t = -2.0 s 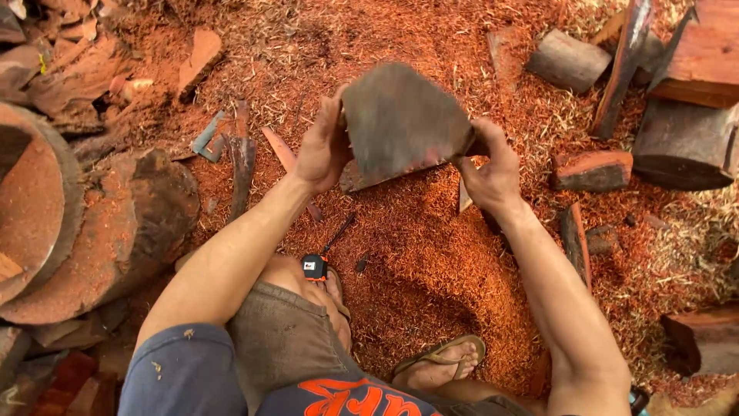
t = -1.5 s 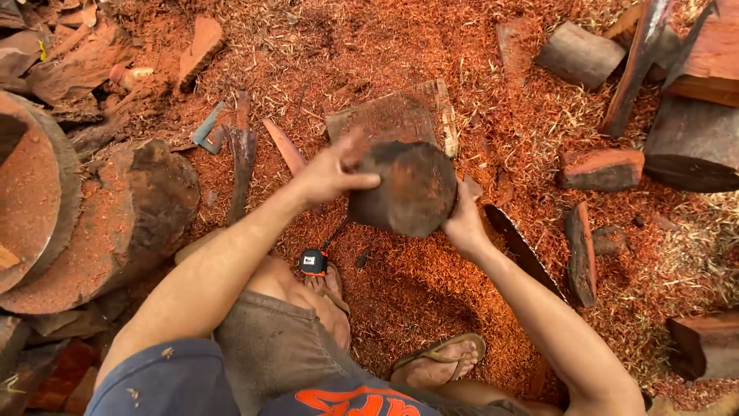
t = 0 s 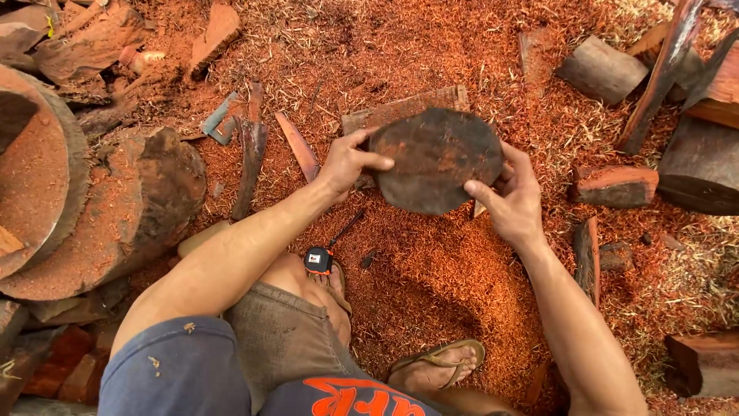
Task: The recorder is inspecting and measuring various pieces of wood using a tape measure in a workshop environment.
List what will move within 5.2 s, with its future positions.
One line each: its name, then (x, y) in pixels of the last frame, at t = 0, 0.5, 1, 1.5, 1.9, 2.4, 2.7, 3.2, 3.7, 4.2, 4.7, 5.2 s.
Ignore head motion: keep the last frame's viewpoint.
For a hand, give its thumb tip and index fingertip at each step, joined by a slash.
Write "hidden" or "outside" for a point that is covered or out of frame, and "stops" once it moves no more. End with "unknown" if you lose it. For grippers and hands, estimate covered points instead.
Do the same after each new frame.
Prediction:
wedge-shaped wood block with dark and red faces: (436, 159) (432, 190) (428, 263) (437, 230) (436, 228) (426, 215) stops
black and orange tape measure: (318, 260) (318, 260) (318, 260) (318, 260) (318, 260) (322, 264) (321, 274) (411, 274) (360, 278) (374, 290) (377, 284) (323, 209)
left hand: (391, 163)/(383, 128) (392, 174)/(385, 137) (388, 276)/(387, 244) (392, 248)/(385, 217) (388, 239)/(386, 225) (321, 293)/(316, 264) (309, 289)/(322, 259) (403, 298)/(387, 277) (377, 280)/(379, 286) (395, 291)/(398, 303) (393, 288)/(396, 301) (351, 220)/(336, 230)
right hand: (472, 183)/(500, 144) (481, 202)/(483, 198) (473, 273)/(470, 278) (479, 257)/(477, 262) (481, 252)/(481, 251) (489, 267)/(491, 257) (421, 316)/(417, 312) (414, 288)/(412, 285) (472, 213)/(468, 213) (451, 194)/(452, 194) (448, 191)/(449, 189) (461, 238)/(465, 240)

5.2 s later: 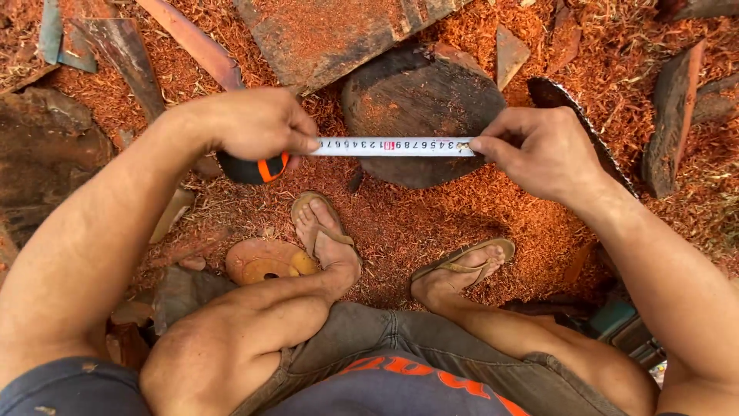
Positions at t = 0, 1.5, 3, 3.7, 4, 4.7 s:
wedge-shaped wood block with dark and red faces: (423, 116) (423, 116) (399, 174) (403, 174) (403, 171) (408, 176)
black and orange tape measure: (254, 165) (237, 168) (250, 156) stops
left hand: (315, 151)/(299, 167) (295, 164)/(278, 169) (354, 204)/(358, 125) (359, 234)/(347, 102) (351, 236)/(340, 97) (362, 194)/(368, 92)
right hand: (480, 146)/(486, 145) (487, 135)/(492, 127) (464, 220)/(463, 198) (480, 208)/(479, 182) (478, 209)/(480, 181) (433, 244)/(462, 240)

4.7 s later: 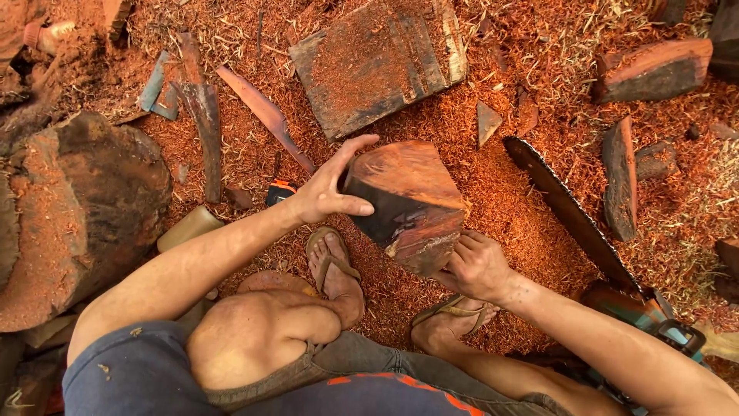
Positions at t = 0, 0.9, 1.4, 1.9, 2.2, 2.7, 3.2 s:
wedge-shaped wood block with dark and red faces: (406, 206) (409, 178) (404, 50) (408, 35) (404, 39) (362, 118) (331, 68)
left hand: (367, 214)/(374, 139) (368, 211)/(367, 102) (385, 26)/outside (322, 43)/(333, 29) (358, 111)/(348, 70) (296, 114)/(332, 102) (275, 41)/(307, 36)
right hand: (432, 273)/(457, 269) (438, 240)/(443, 214) (379, 160)/(410, 141) (488, 47)/(514, 2) (439, 67)/(454, 8) (366, 208)/(371, 147) (360, 150)/(396, 79)

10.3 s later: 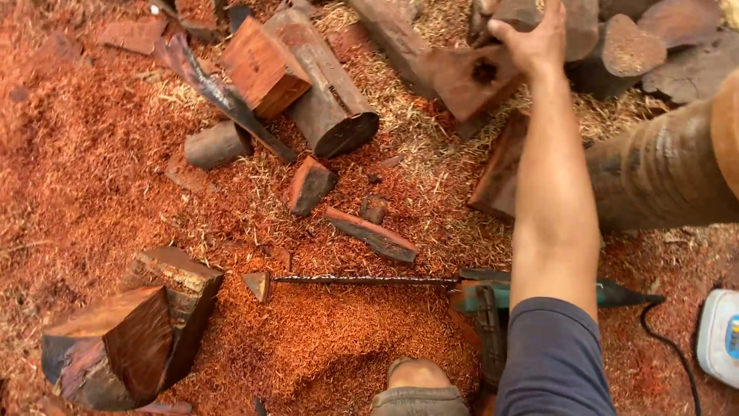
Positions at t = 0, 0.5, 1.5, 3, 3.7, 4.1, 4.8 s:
orange rectangular wood block with a hole: (473, 79) (419, 119) (348, 171) (354, 150) (354, 150) (354, 150) (360, 160)
bark-covered split log with orange cut face: (499, 171) (499, 171) (499, 171) (580, 137) (576, 118) (489, 48) (456, 81)
irregular gray-brown wood chunk: (545, 23) (511, 41) (514, 35) stops
left hand: (159, 405)/(167, 388) (175, 395)/(178, 382) (233, 351)/(226, 322) (241, 316)/(235, 299) (240, 321)/(229, 302) (239, 349)/(229, 322) (315, 174)/(312, 181)
right hand: (500, 28)/outside (432, 114)/(446, 101) (291, 239)/(303, 197) (580, 153)/(617, 151) (573, 128)/(574, 112) (475, 97)/(505, 46) (393, 155)/(414, 140)

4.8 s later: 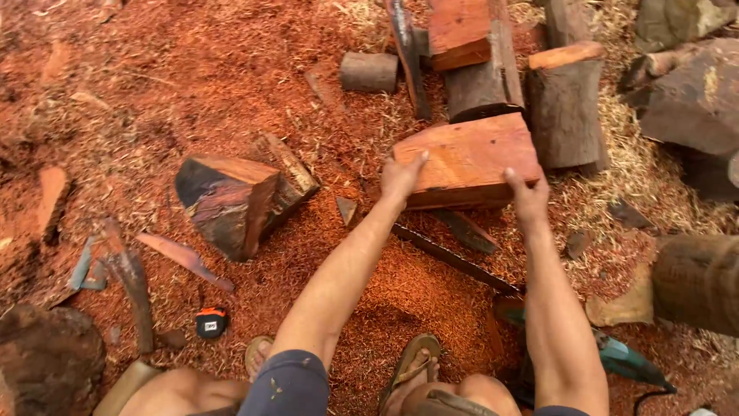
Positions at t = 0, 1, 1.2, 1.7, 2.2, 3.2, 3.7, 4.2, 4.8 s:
wedge-shaped wood block with dark and red faces: (227, 205) (227, 205) (227, 205) (227, 205) (257, 215) (262, 227) (252, 221) stops
black and orange tape measure: (211, 322) (211, 322) (211, 322) (211, 322) (211, 322) (211, 322) (254, 343) (277, 351) (250, 344)
orange rectangular wood block with a hole: (468, 162) (590, 71) (590, 71) hidden hidden hidden hidden hidden hidden
left hand: (427, 155)/(408, 160) (359, 289)/(369, 244) (210, 178)/(195, 161) (246, 246)/(225, 215) (259, 254)/(220, 212) (238, 325)/(224, 321) (273, 357)/(255, 325) (282, 334)/(265, 308) (261, 343)/(247, 300)
right hand: (507, 172)/(524, 167) (657, 80)/(666, 66) outside (301, 250)/(293, 181) (280, 262)/(281, 195) (293, 244)/(288, 209) (255, 362)/(245, 352) (283, 362)/(274, 335) (265, 321)/(258, 320)

